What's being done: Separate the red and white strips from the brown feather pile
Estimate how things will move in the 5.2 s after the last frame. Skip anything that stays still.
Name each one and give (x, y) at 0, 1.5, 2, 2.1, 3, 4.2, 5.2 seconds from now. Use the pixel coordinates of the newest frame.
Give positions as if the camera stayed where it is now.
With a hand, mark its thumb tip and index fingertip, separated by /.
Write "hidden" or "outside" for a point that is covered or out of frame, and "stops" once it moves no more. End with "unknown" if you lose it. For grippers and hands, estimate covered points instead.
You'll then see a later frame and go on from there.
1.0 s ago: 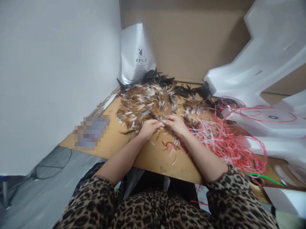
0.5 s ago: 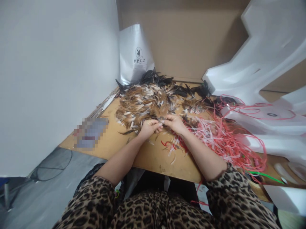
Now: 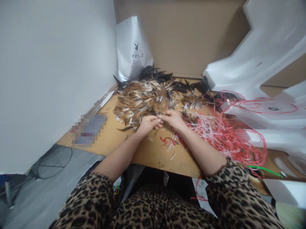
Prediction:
small bunch of brown feathers: (161, 108) (156, 111) (156, 112) (157, 112) (153, 108) stops
left hand: (161, 121)/(162, 122) (158, 119)/(159, 120) (160, 120)/(159, 121) (160, 120)/(159, 121) (153, 113)/(154, 114) (154, 114)/(155, 115) (156, 115)/(155, 117)
right hand: (159, 117)/(160, 118) (160, 123)/(161, 120) (158, 124)/(158, 124) (158, 124)/(158, 124) (165, 111)/(164, 112) (156, 112)/(158, 111) (154, 113)/(157, 113)

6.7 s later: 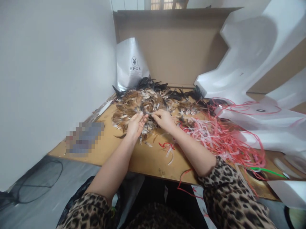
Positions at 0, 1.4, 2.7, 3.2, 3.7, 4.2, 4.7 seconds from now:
small bunch of brown feathers: (141, 106) (149, 109) (152, 109) (153, 109) (154, 110) (154, 109) (131, 104)
left hand: (143, 113)/(142, 114) (150, 117)/(151, 119) (154, 120)/(154, 122) (154, 121)/(154, 123) (154, 121)/(155, 123) (153, 120)/(154, 123) (139, 111)/(141, 112)
right hand: (153, 115)/(151, 117) (152, 116)/(156, 117) (152, 119)/(154, 119) (151, 120)/(153, 119) (152, 118)/(156, 120) (152, 118)/(154, 119) (152, 110)/(152, 111)

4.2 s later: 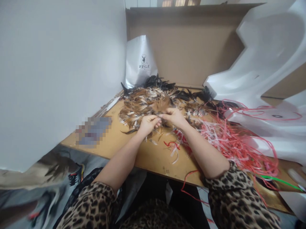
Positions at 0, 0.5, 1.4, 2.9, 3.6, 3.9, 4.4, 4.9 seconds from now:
small bunch of brown feathers: (162, 107) (140, 101) (134, 100) (158, 107) (147, 102) (158, 106) stops
left hand: (161, 119)/(161, 121) (147, 108)/(148, 109) (138, 106)/(140, 107) (159, 116)/(159, 117) (153, 111)/(154, 112) (159, 114)/(159, 116) (161, 116)/(160, 118) (161, 116)/(161, 118)
right hand: (159, 116)/(161, 118) (160, 108)/(160, 109) (146, 107)/(145, 108) (163, 114)/(163, 114) (167, 110)/(168, 111) (161, 113)/(162, 113) stops

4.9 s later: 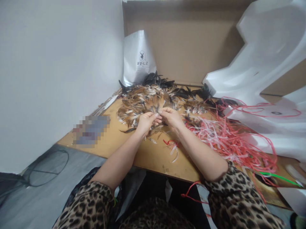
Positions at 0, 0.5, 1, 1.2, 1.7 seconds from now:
left hand: (160, 114)/(160, 116) (159, 114)/(159, 117) (158, 114)/(158, 117) (154, 111)/(154, 115) (153, 110)/(152, 113)
right hand: (159, 111)/(161, 112) (159, 111)/(161, 112) (159, 110)/(161, 112) (168, 96)/(167, 99) (182, 90)/(180, 98)

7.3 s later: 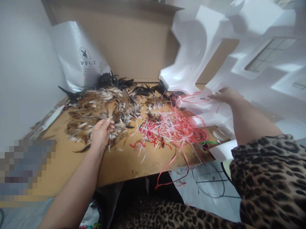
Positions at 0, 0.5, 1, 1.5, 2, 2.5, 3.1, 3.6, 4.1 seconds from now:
small bunch of brown feathers: (109, 111) (109, 111) (107, 111) (100, 111) (102, 112) (111, 113) (120, 120) stops
left hand: (112, 120)/(112, 122) (111, 120)/(112, 122) (111, 120)/(112, 122) (104, 119)/(107, 121) (106, 120)/(109, 121) (113, 121)/(116, 124) (124, 128)/(125, 130) (122, 126)/(122, 129) (121, 126)/(122, 127)
right hand: (207, 97)/(219, 93) (208, 96)/(220, 93) (174, 93)/(175, 90) (126, 122)/(127, 123) (120, 127)/(122, 126) (123, 127)/(125, 126) (127, 127)/(131, 127) (126, 119)/(128, 116) (120, 124)/(123, 124)

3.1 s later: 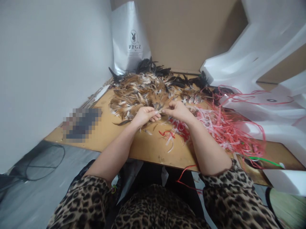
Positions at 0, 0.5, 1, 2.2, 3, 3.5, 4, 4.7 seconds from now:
right hand: (163, 112)/(167, 113) (165, 104)/(165, 102) (157, 107)/(159, 108) (157, 109)/(159, 109) (157, 108)/(159, 108) (157, 107)/(160, 110) (156, 110)/(157, 111) (157, 109)/(157, 106)

